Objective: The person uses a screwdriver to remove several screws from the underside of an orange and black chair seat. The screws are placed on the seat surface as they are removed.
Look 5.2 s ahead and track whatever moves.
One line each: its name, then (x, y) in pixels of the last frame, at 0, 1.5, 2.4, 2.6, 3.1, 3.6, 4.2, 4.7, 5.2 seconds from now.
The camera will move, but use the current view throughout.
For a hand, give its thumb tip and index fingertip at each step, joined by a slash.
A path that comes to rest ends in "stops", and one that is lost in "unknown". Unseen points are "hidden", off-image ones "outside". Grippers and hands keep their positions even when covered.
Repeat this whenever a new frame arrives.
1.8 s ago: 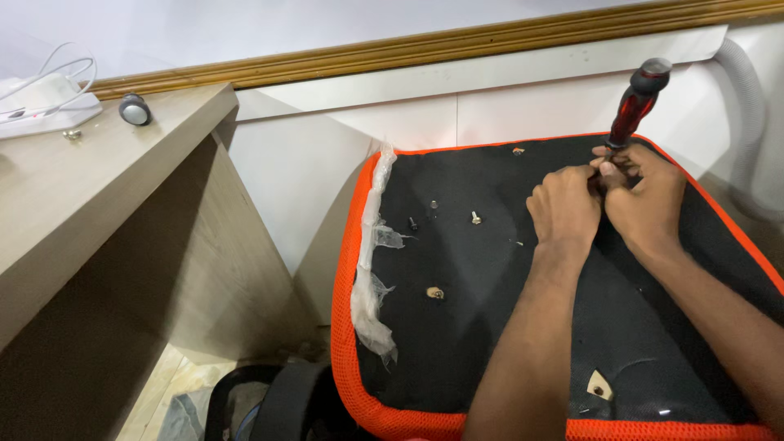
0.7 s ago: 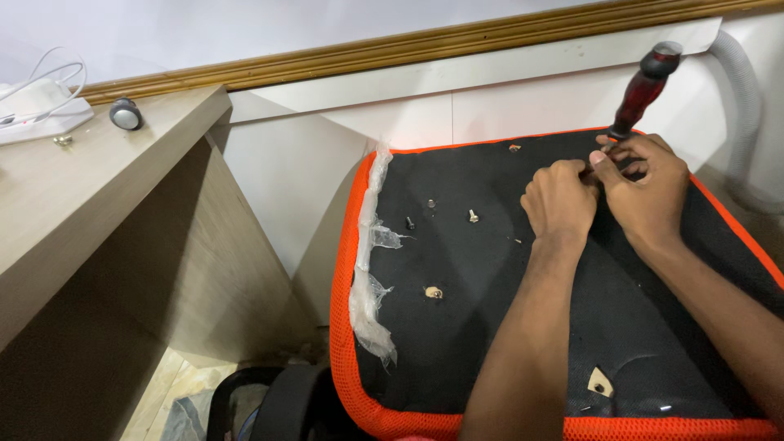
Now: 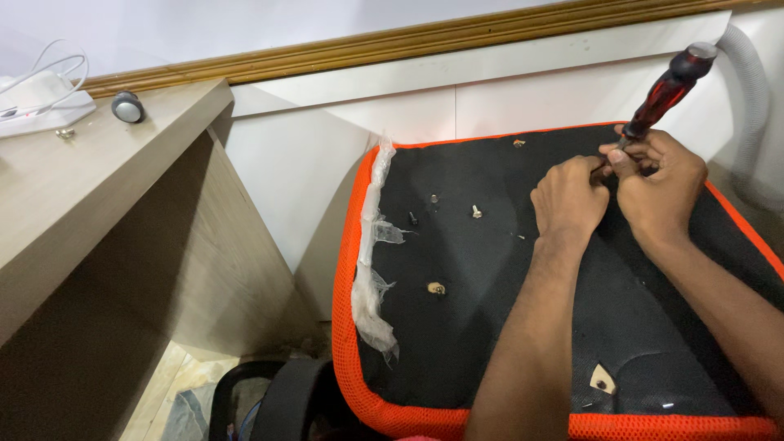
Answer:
red and black screwdriver: (644, 118) (651, 115) (623, 114) (633, 113) (652, 115) (640, 118) (702, 118) (719, 121) (716, 123)
left hand: (600, 174)/(602, 170) (601, 171)/(600, 171) (592, 169)/(587, 176) (598, 170)/(594, 178) (591, 174)/(589, 176) (585, 175)/(592, 173) (592, 186)/(591, 173) (593, 183)/(594, 181) (612, 186)/(581, 175)
right hand: (611, 151)/(617, 139) (612, 153)/(623, 149) (612, 157)/(602, 145) (616, 153)/(605, 136) (606, 152)/(618, 148) (606, 156)/(608, 144) (658, 152)/(648, 148) (670, 150)/(662, 152) (667, 152)/(659, 151)

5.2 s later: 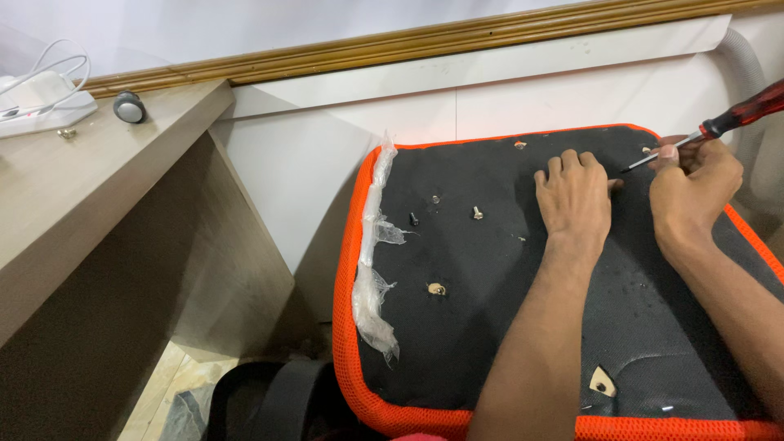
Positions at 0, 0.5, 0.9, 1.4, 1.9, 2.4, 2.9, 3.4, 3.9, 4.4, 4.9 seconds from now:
red and black screwdriver: (723, 123) (714, 121) (726, 127) (744, 129) (743, 130) (736, 132) (734, 134) (716, 129) (709, 128) (698, 128) (699, 128)
left hand: (616, 186)/(585, 175) (607, 178)/(597, 174) (600, 194)/(605, 179) (618, 181)/(583, 176) (610, 181)/(607, 180) (602, 188)/(611, 172) (628, 184)/(590, 177) (607, 186)/(600, 174) (610, 190)/(595, 169) (602, 186)/(594, 153) (594, 181)/(603, 138)
right hand: (672, 152)/(664, 151) (665, 150)/(658, 151) (678, 154)/(667, 150) (681, 151)/(678, 151) (684, 152)/(677, 148) (680, 153)/(669, 152) (679, 155)/(669, 151) (661, 149)/(657, 155) (653, 148)/(653, 150) (651, 156)/(648, 159) (653, 153)/(649, 155)

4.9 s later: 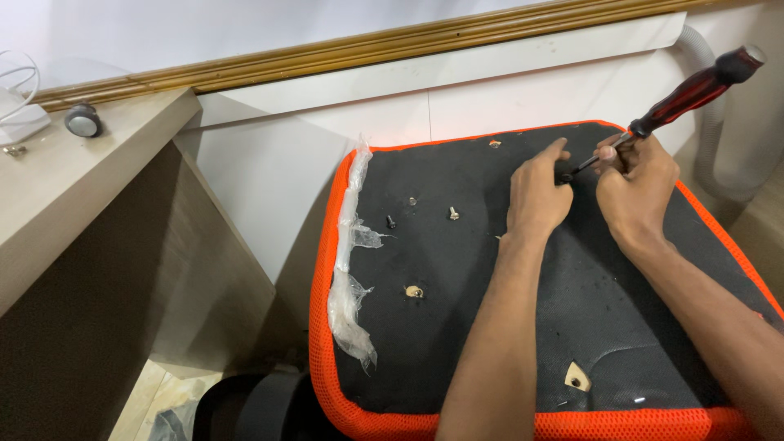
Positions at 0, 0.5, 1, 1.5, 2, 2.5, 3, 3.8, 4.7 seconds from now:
red and black screwdriver: (652, 120) (649, 122) (643, 121) (611, 115) (578, 108) (600, 105) (610, 105) (611, 109) (595, 107)
left hand: (559, 175)/(565, 133) (563, 182)/(552, 149) (552, 184)/(556, 143) (558, 181)/(565, 160) (562, 168)/(563, 166) (571, 163)/(568, 165) (575, 162)/(568, 168) (573, 160)/(571, 160) (575, 158)/(566, 156)
right hand: (611, 146)/(607, 148) (608, 149)/(604, 150) (604, 148)/(600, 148) (589, 151)/(586, 148) (574, 148)/(574, 138) (582, 141)/(576, 137) (574, 138)/(581, 133) (586, 143)/(584, 138) (579, 143)/(577, 139)

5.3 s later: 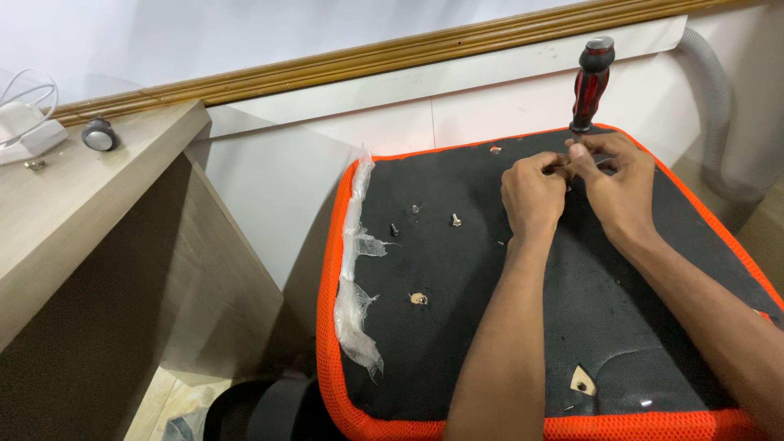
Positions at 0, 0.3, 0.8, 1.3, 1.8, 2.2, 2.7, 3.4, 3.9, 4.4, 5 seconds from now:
red and black screwdriver: (584, 113) (596, 113) (594, 114) (604, 114) (599, 113) (594, 119) (604, 115) (586, 122) (560, 117) (603, 112) (616, 115)
left hand: (563, 164)/(566, 161) (569, 165)/(567, 159) (572, 162)/(571, 155) (569, 166)/(569, 156) (561, 166)/(567, 159) (574, 168)/(564, 165) (564, 167)/(570, 159) (562, 164)/(565, 159) (559, 169)/(559, 166) (570, 165)/(572, 152) (583, 177)/(573, 164)
right hand: (575, 149)/(574, 145) (574, 149)/(583, 147) (579, 152)/(571, 150) (578, 150)/(590, 148) (579, 151)/(577, 146) (573, 154)/(575, 146) (575, 150)/(574, 147) (586, 150)/(580, 127) (559, 151)/(570, 144) (582, 146)/(577, 142) (587, 148)/(595, 132)

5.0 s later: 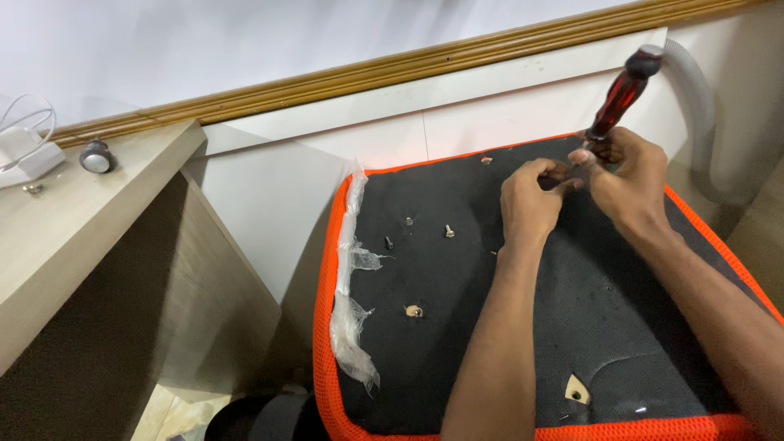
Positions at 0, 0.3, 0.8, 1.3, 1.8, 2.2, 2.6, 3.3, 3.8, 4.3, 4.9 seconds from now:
red and black screwdriver: (604, 123) (647, 113) (642, 120) (601, 125) (581, 129) (581, 124) (583, 126) (580, 126) (581, 123) (572, 126) (580, 129)
left hand: (575, 183)/(564, 171) (556, 190)/(559, 173) (553, 193)/(558, 179) (560, 191)/(559, 176) (568, 190)/(562, 182) (562, 174)/(562, 171) (555, 175)/(561, 173) (550, 175)/(560, 166) (565, 177)/(559, 176) (556, 174)/(561, 164) (552, 176)/(562, 172)
right hand: (577, 155)/(584, 139) (616, 140)/(618, 126) (608, 145)/(612, 133) (573, 150)/(589, 142) (565, 159)/(574, 148) (576, 154)/(562, 134) (564, 156)/(571, 146) (559, 158)/(560, 148) (567, 156)/(569, 149) (564, 157)/(560, 149) (566, 160)/(561, 149)

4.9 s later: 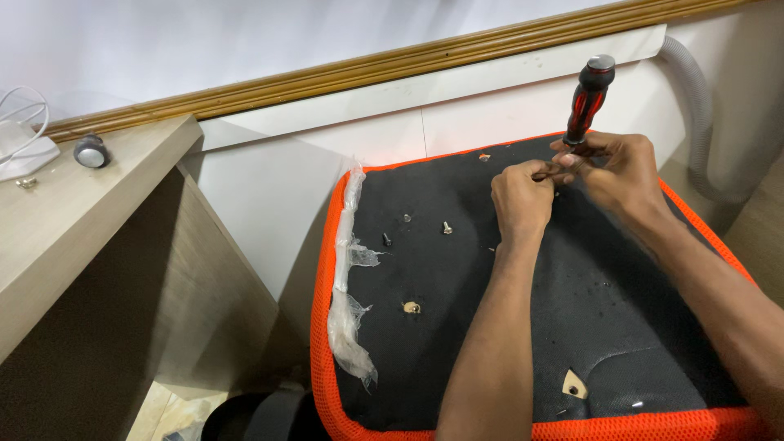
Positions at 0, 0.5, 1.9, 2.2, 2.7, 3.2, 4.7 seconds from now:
red and black screwdriver: (578, 126) (569, 128) (668, 109) (674, 112) (664, 115) (653, 121) (611, 107)
left hand: (551, 173)/(560, 169) (545, 183)/(554, 172) (561, 188)/(560, 180) (548, 187)/(547, 183) (548, 185)/(546, 182) (504, 179)/(507, 176) (551, 159)/(552, 161)
right hand: (565, 157)/(559, 146) (558, 158)/(550, 152) (633, 135)/(632, 130) (635, 135)/(635, 129) (624, 135)/(626, 134) (615, 140)/(616, 137) (597, 137)/(600, 127)

